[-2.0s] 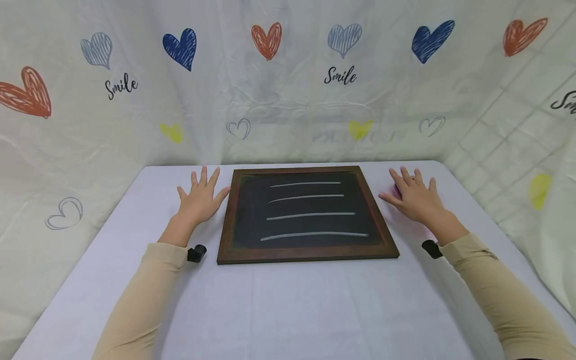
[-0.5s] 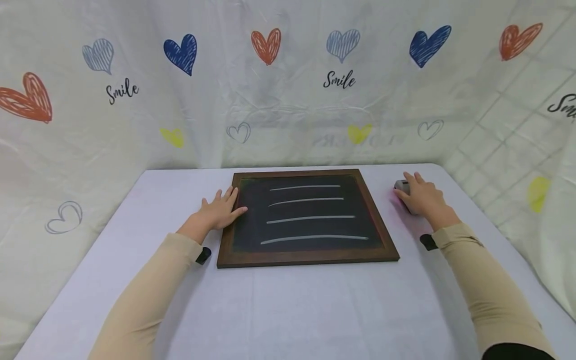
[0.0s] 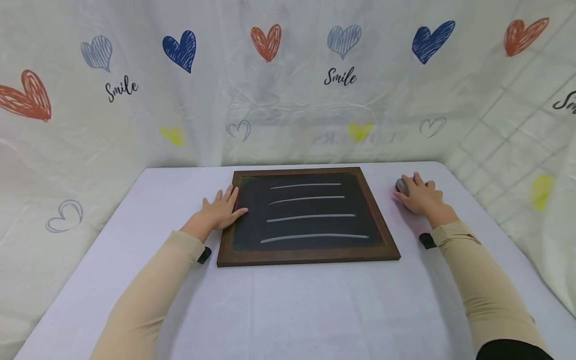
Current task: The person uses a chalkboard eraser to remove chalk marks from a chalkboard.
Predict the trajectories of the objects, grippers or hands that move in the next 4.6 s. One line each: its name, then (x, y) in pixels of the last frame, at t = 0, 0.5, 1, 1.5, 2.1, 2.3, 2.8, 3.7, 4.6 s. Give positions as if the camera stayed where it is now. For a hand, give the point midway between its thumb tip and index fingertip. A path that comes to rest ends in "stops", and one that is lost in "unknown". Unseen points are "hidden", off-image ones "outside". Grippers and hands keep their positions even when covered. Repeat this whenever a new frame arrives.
small gray chalkboard eraser: (406, 187) (406, 186) (402, 182) (391, 182) (374, 197) (372, 207) (370, 223) (363, 231) (327, 230)
right hand: (409, 184) (412, 184) (407, 178) (396, 180) (380, 197) (378, 207) (377, 225) (369, 235) (332, 237)

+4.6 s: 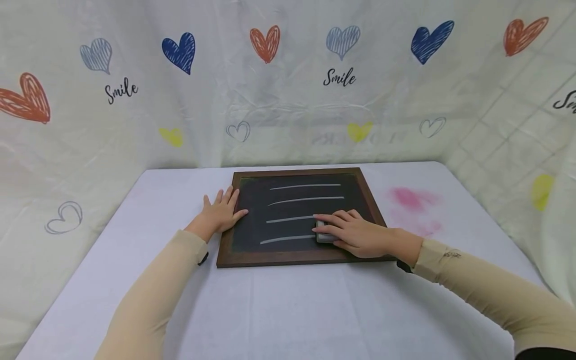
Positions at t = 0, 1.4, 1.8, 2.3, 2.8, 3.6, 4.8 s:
small gray chalkboard eraser: (327, 231) (257, 237) (288, 233) (350, 230) (347, 230) (267, 237) (343, 229)
right hand: (331, 238) (260, 243) (291, 239) (354, 234) (353, 235) (272, 243) (349, 233)

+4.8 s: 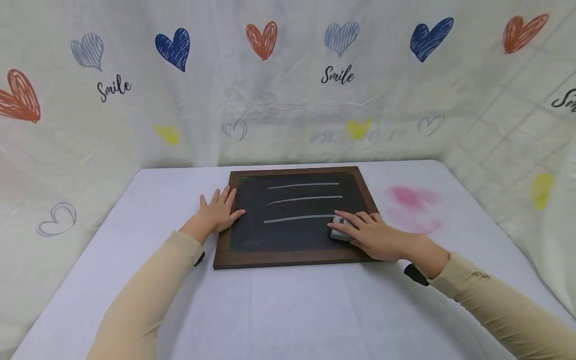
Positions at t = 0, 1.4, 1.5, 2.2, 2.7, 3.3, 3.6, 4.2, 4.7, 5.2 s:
small gray chalkboard eraser: (341, 229) (284, 234) (295, 232) (343, 228) (286, 236) (310, 229) (331, 226) (359, 212) (336, 210) (301, 214)
right hand: (347, 233) (290, 240) (300, 239) (349, 232) (293, 241) (316, 233) (338, 229) (364, 216) (342, 214) (305, 218)

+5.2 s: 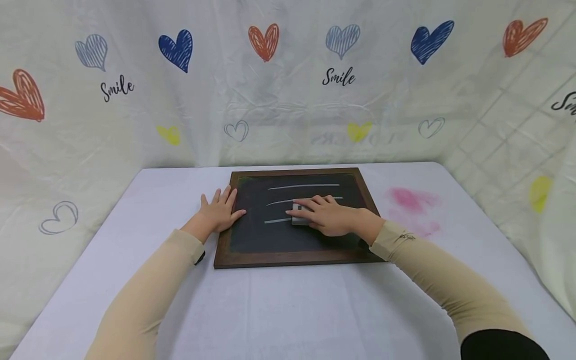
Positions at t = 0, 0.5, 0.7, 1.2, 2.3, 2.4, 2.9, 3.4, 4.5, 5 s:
small gray chalkboard eraser: (301, 214) (271, 218) (258, 219) (277, 215) (285, 213) (270, 215) (253, 224) (323, 207) (249, 226) (298, 204)
right hand: (306, 219) (275, 222) (263, 224) (282, 220) (288, 217) (274, 221) (259, 229) (325, 211) (254, 231) (300, 208)

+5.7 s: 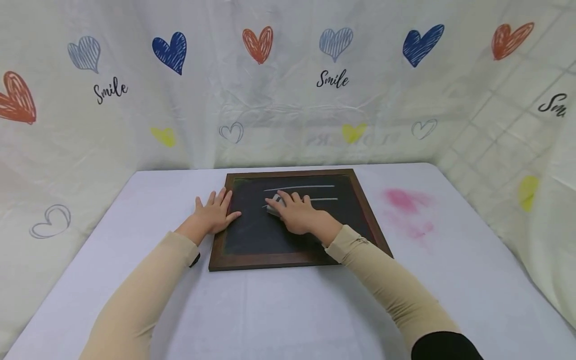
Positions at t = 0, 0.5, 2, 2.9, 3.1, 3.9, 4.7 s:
small gray chalkboard eraser: (277, 205) (254, 223) (346, 194) (339, 194) (333, 194) (302, 197) (252, 204)
right hand: (279, 209) (258, 227) (352, 197) (345, 197) (339, 197) (307, 200) (257, 208)

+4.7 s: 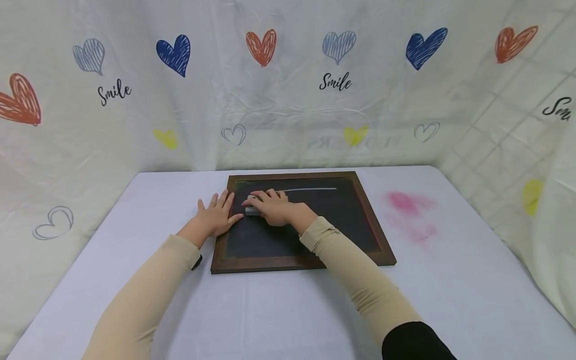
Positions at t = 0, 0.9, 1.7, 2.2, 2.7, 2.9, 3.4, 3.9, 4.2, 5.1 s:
small gray chalkboard eraser: (255, 206) (304, 196) (279, 198) (255, 203) (315, 195) (318, 194) (264, 201) (271, 198) (311, 192) (342, 181)
right hand: (259, 209) (308, 199) (282, 200) (260, 206) (318, 197) (320, 196) (268, 203) (275, 201) (315, 193) (346, 181)

